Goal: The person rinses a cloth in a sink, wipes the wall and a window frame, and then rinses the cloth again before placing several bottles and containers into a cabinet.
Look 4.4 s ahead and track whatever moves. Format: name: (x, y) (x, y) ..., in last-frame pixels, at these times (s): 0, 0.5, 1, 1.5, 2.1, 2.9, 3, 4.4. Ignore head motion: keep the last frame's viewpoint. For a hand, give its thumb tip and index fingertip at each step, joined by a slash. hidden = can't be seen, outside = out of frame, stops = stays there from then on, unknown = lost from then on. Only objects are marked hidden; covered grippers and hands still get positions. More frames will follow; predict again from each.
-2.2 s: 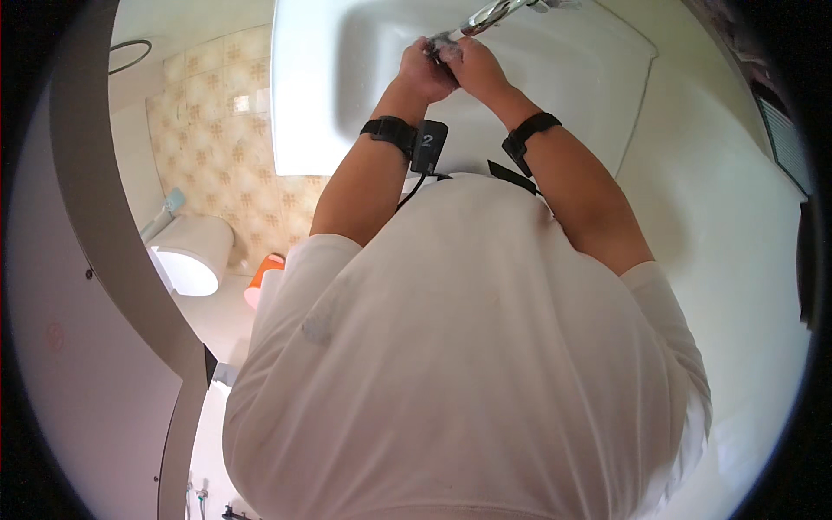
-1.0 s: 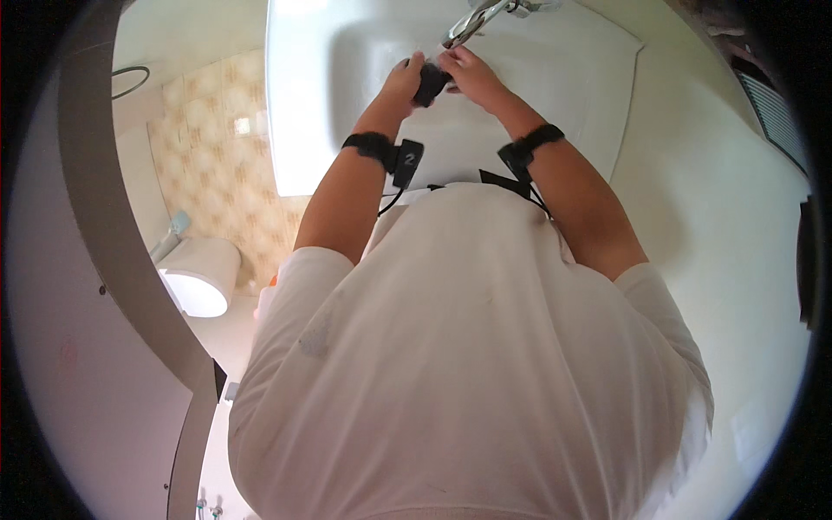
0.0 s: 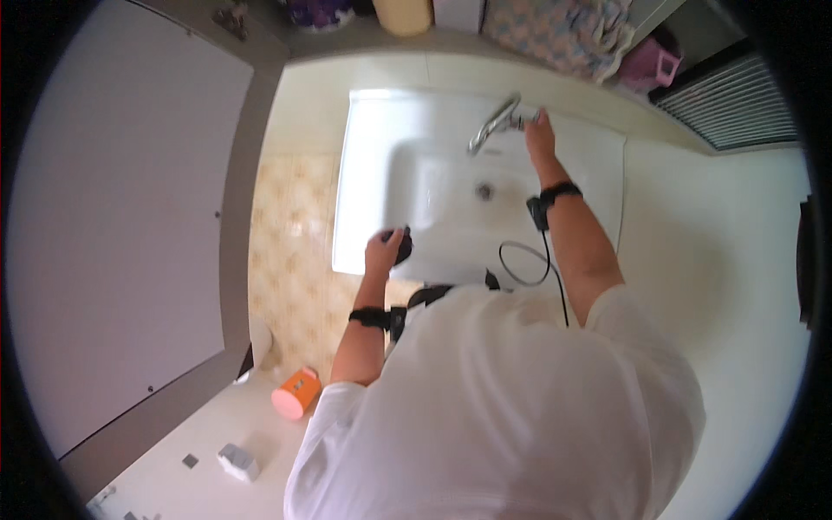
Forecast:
dark cloth: (400, 244) (466, 228) (488, 227) (494, 243) (488, 210) (502, 216) (503, 216) (595, 233)
left hand: (398, 232)/(392, 234) (461, 215)/(474, 206) (485, 235)/(483, 230) (482, 237)/(481, 232) (464, 209)/(462, 203) (465, 202)/(463, 200) (458, 208)/(456, 203) (450, 146)/(462, 154)
right hand: (523, 119)/(537, 108) (475, 232)/(456, 203) (489, 224)/(489, 215) (486, 255)/(496, 247) (480, 218)/(494, 199) (489, 213)/(498, 194) (495, 215)/(504, 194) (456, 149)/(441, 162)

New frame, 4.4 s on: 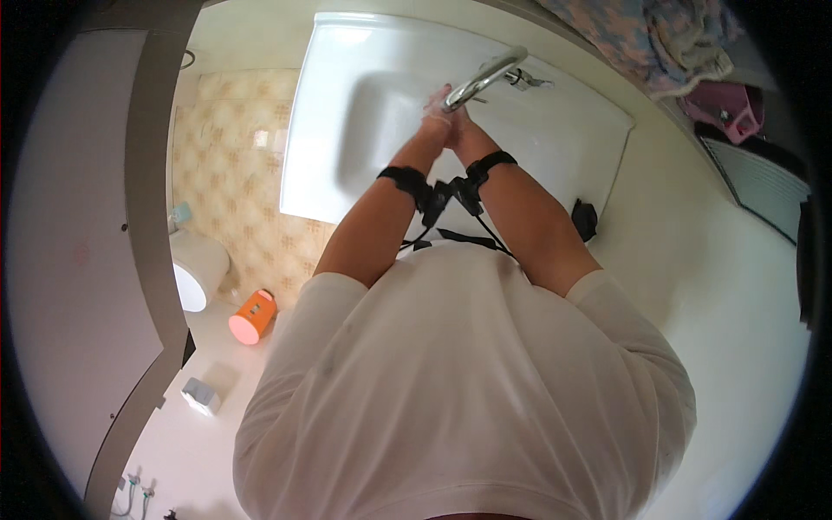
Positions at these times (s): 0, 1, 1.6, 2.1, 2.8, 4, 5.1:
white and purple LUX pump bottle: hidden hidden hidden hidden hidden outside (339, 175)
left hand: (443, 84)/(456, 93) (443, 85)/(462, 107) (431, 152)/(429, 147) (397, 167)/(394, 158) (354, 196)/(362, 192) (328, 215)/(338, 209) (361, 176)/(352, 132)
right hand: (450, 86)/(429, 96) (450, 88)/(429, 100) (517, 78)/(536, 70) (476, 171)/(476, 162) unknown

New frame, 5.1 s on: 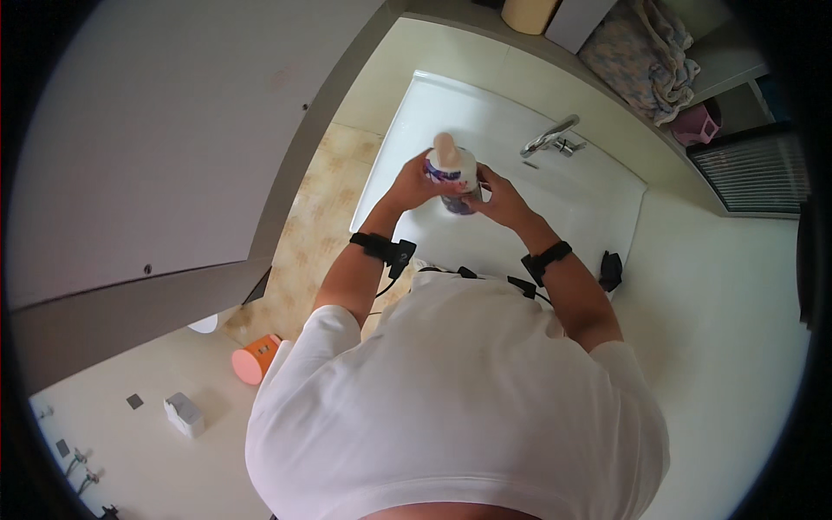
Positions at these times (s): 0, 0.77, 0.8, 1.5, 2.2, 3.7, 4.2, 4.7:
white and purple LUX pump bottle: (452, 177) (429, 91) (426, 92) (434, 91) stops
pink cup: (695, 123) (695, 123) (695, 123) (658, 168) (596, 167) (607, 166) stops
left hand: (459, 189)/(454, 157) (416, 110)/(403, 90) (413, 116)/(396, 95) (420, 217)/(411, 205) (412, 249)/(412, 245) (426, 218)/(429, 219) (423, 220)/(425, 222) (430, 225)/(431, 225)
right hand: (466, 202)/(469, 167) (646, 193)/(652, 189) (663, 179)/(669, 177) (652, 201)/(654, 202) (584, 178)/(585, 178) unknown

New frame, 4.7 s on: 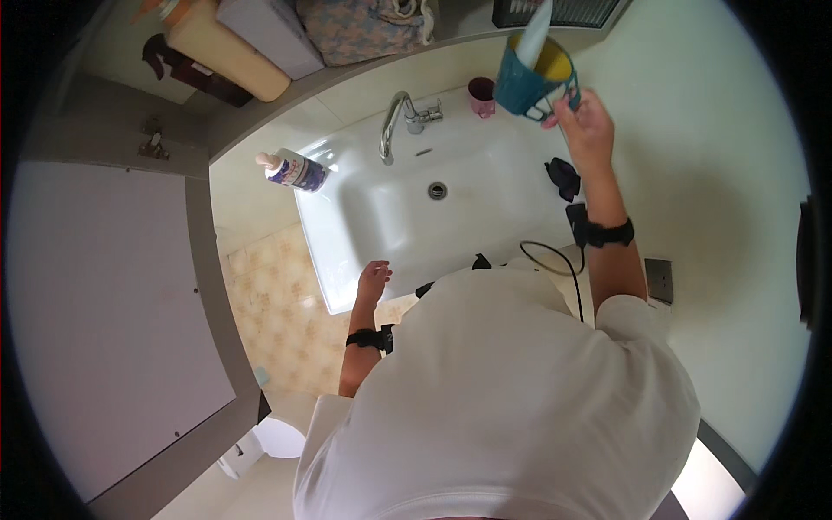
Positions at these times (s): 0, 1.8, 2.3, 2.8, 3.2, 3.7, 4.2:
teal cup with toothpaste: (534, 78) (521, 94) stops
left hand: (384, 265)/(388, 263) (398, 243)/(399, 244) (394, 270)/(396, 269) (377, 219)/(374, 210) (404, 147)/(389, 143) (443, 133)/(430, 141) (431, 143)/(419, 150)

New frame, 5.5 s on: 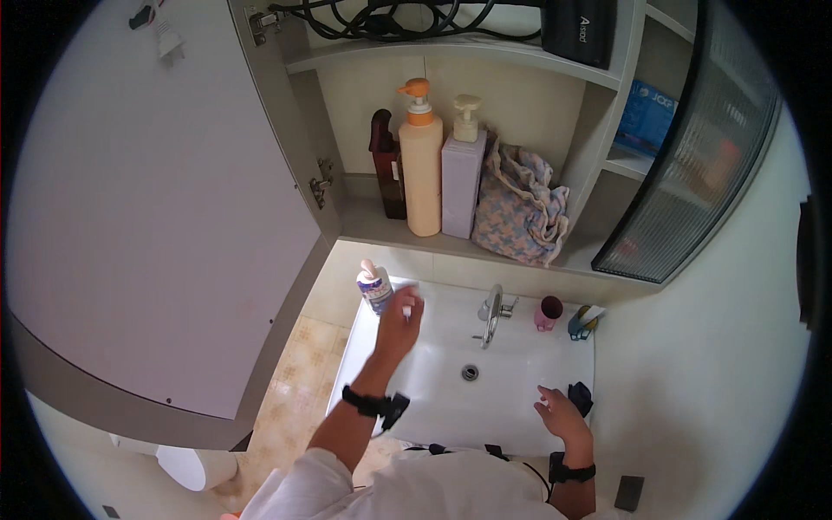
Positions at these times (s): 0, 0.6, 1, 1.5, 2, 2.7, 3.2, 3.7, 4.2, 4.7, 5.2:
lavender square pump bottle: (462, 182) (462, 171) (453, 177) (419, 232) (425, 334) (430, 355) (377, 331) (372, 315) stops
left hand: (420, 303)/(414, 293) (486, 175)/(467, 145) (478, 167)/(442, 136) (420, 229)/(371, 214) (389, 289)/(386, 276) (432, 347)/(410, 312) (385, 334)/(366, 315) (369, 325)/(365, 301) (362, 384)/(342, 360) (365, 374)/(341, 355) (386, 325)/(356, 307)
right hand: (538, 407)/(542, 389) (552, 431)/(557, 416) (553, 434)/(558, 420) (564, 408)/(562, 394) (531, 402)/(525, 386) (527, 427)/(523, 411) (530, 437)/(526, 422) (520, 429)/(516, 415) (395, 281)/(376, 267) (372, 269)/(377, 259) (385, 291)/(387, 269)

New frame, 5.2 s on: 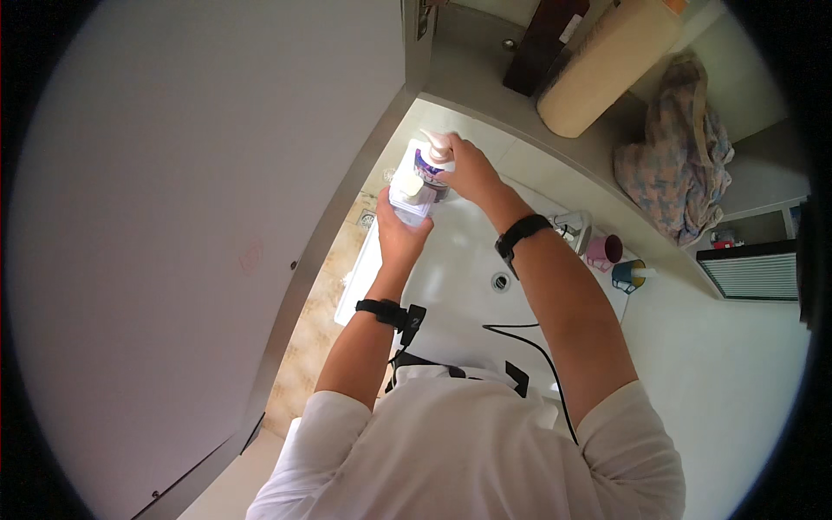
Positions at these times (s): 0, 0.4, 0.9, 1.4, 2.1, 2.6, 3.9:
peach bottle with orange pump: (606, 65) (606, 65) (606, 65) (603, 46) (602, 116) (572, 272) (456, 314)
left hand: (428, 218)/(391, 187) (424, 214)/(389, 189) (429, 252)/(403, 231) (594, 119)/(567, 53) (612, 187)/(577, 130) (573, 337)/(547, 277) (431, 341)/(434, 295)
right hand: (436, 172)/(445, 143) (428, 169)/(436, 140) (449, 210)/(452, 185) (560, 347)/(558, 333) (592, 384)/(591, 373) (569, 357)/(565, 344) (481, 320)/(495, 279)

